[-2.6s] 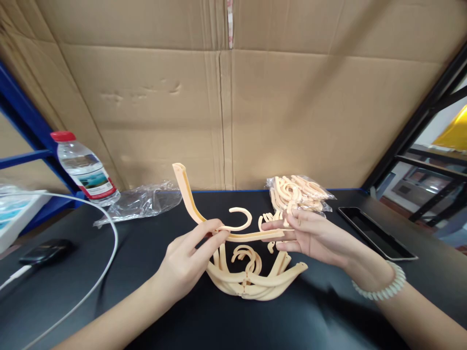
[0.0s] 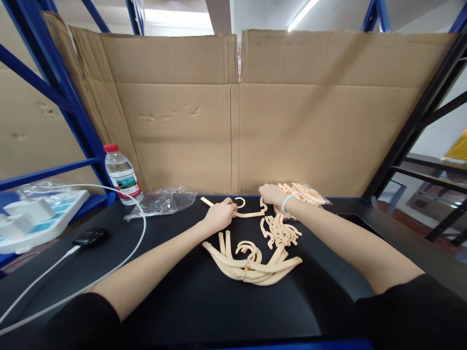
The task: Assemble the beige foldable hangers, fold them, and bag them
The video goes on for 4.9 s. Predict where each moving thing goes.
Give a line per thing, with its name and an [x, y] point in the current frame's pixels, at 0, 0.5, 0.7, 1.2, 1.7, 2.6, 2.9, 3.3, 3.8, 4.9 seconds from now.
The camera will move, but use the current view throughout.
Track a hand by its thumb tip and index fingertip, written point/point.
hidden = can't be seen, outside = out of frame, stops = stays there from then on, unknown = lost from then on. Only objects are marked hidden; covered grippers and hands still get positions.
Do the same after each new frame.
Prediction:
beige foldable hanger: [247, 264] [247, 264] [247, 264] [247, 264] [247, 265] [247, 264] [246, 261] [238, 244] [222, 213] [225, 223]
small beige hanger clip: hidden hidden hidden hidden hidden [283, 225] [284, 211] [280, 207] [282, 210] [289, 214]
left hand: [237, 216]/[237, 209] [232, 229]/[237, 228] [238, 246]/[240, 247] [244, 262]/[245, 257] [245, 266]/[245, 259] [246, 265]/[247, 264] [243, 261]/[246, 261] [232, 239]/[238, 238] [215, 216]/[216, 214] [221, 226]/[228, 216]
right hand: [257, 199]/[258, 193] [279, 201]/[274, 204] [286, 217]/[287, 223] [289, 224]/[292, 229] unknown

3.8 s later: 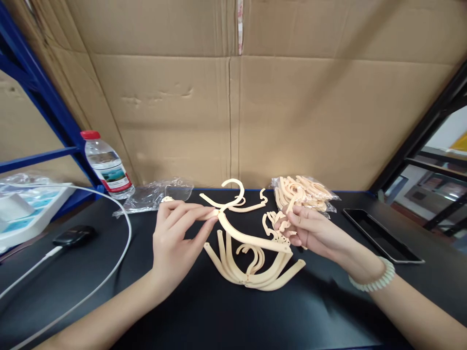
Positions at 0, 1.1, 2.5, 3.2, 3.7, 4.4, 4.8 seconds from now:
beige foldable hanger: [220, 212] [223, 222] [220, 225] [222, 228] [221, 224] [224, 224] [232, 218]
small beige hanger clip: [290, 209] [297, 213] [292, 212] [297, 215] [301, 217] [299, 213] [290, 188]
left hand: [212, 216]/[213, 214] [219, 227]/[227, 215] [220, 227]/[227, 229] [222, 229]/[227, 228] [222, 224]/[223, 221] [223, 225]/[225, 223] [229, 219]/[235, 216]
right hand: [286, 214]/[292, 221] [279, 220]/[275, 220] [278, 226]/[283, 230] [276, 228]/[283, 232] [275, 223]/[284, 228] [275, 223]/[281, 216] [287, 187]/[291, 184]

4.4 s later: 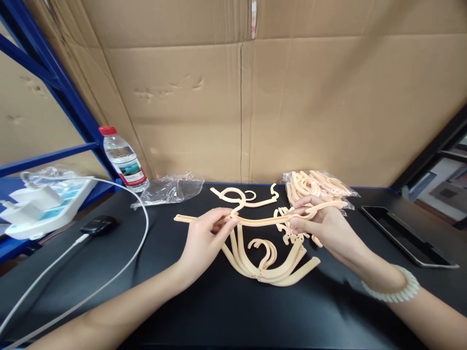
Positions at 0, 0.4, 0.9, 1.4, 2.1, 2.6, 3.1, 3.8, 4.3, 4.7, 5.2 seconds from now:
beige foldable hanger: [236, 218] [243, 211] [238, 200] stops
beige foldable hanger: [260, 273] [260, 273] [260, 273] [260, 273] [260, 273] [260, 273] [260, 273] [259, 272] [255, 252] [253, 237] [249, 240]
small beige hanger clip: [315, 209] [303, 183] [277, 187] [274, 190] [275, 193] [280, 190] stops
left hand: [235, 219]/[236, 217] [241, 213]/[246, 210] [238, 195]/[238, 187] [239, 199]/[238, 191] [239, 202]/[240, 193] [232, 206]/[239, 199] [254, 274]/[258, 260] [255, 276]/[259, 271] [245, 252]/[253, 251] [240, 237]/[242, 224] [253, 237]/[250, 231]
right hand: [289, 219]/[295, 212] [301, 181]/[305, 179] [274, 180]/[273, 177] [271, 192]/[268, 185] [274, 198]/[272, 194] [293, 187]/[283, 192] [303, 231]/[296, 235] [296, 259]/[289, 263] [293, 238]/[284, 243] [292, 231]/[280, 231] [297, 232]/[278, 231]

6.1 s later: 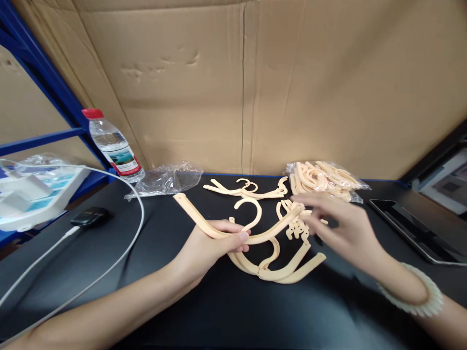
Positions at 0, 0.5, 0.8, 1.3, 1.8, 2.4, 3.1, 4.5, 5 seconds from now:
beige foldable hanger: [244, 238] [241, 233] [240, 232] [240, 232] [233, 224] [235, 225] stops
small beige hanger clip: hidden hidden [298, 220] [307, 220] [311, 185] [310, 192] [299, 199] [308, 193] [301, 199]
left hand: [252, 234]/[250, 236] [249, 230]/[248, 234] [248, 228]/[248, 232] [246, 230]/[247, 236] [238, 224]/[241, 225] [239, 224]/[242, 225] [241, 229]/[244, 231] stops
right hand: [304, 214]/[295, 205] [294, 222]/[306, 223] [294, 221]/[306, 220] [298, 210]/[309, 217] [306, 206]/[305, 200] [303, 211]/[303, 211] [296, 212]/[294, 220] [303, 203]/[302, 206] [297, 213]/[299, 219]

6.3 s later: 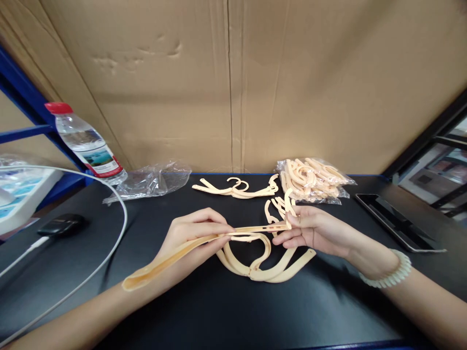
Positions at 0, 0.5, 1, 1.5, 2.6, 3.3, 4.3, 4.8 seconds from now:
beige foldable hanger: [228, 232] [229, 233] [227, 234] [226, 231] [225, 230] [221, 225] [220, 193] [224, 193]
small beige hanger clip: [288, 202] [287, 206] [287, 207] [292, 200] [298, 197] [300, 195] [277, 176] [270, 180]
left hand: [228, 233]/[236, 236] [228, 234]/[237, 236] [231, 235]/[236, 239] [231, 231]/[231, 239] [231, 229]/[232, 236] [225, 218]/[224, 216] [209, 180]/[210, 182] unknown
right hand: [282, 218]/[288, 221] [284, 221]/[290, 222] [282, 218]/[289, 225] [284, 213]/[284, 219] [282, 216]/[289, 218] [278, 216]/[281, 216] [278, 174]/[281, 174] [262, 179]/[258, 172]

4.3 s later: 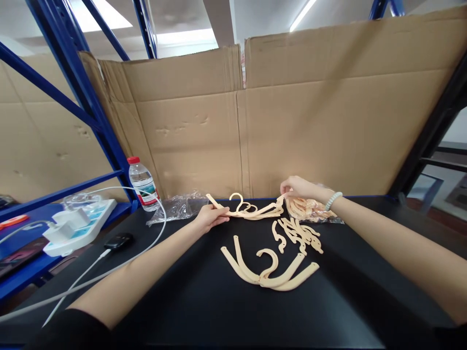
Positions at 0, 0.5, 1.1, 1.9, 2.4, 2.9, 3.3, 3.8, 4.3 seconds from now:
beige foldable hanger: [261, 280] [261, 280] [261, 280] [261, 280] [261, 280] [263, 279] [264, 279] [260, 271] [254, 257]
small beige hanger clip: hidden hidden hidden [283, 241] [283, 241] [281, 245] [282, 246] [282, 233] [288, 211]
right hand: [283, 196]/[285, 197] [270, 201]/[266, 196] [297, 194]/[287, 198] [295, 234]/[291, 241] [288, 241]/[278, 241] [283, 245]/[279, 248] [283, 244]/[280, 250] [286, 237]/[282, 237] [297, 208]/[295, 208]

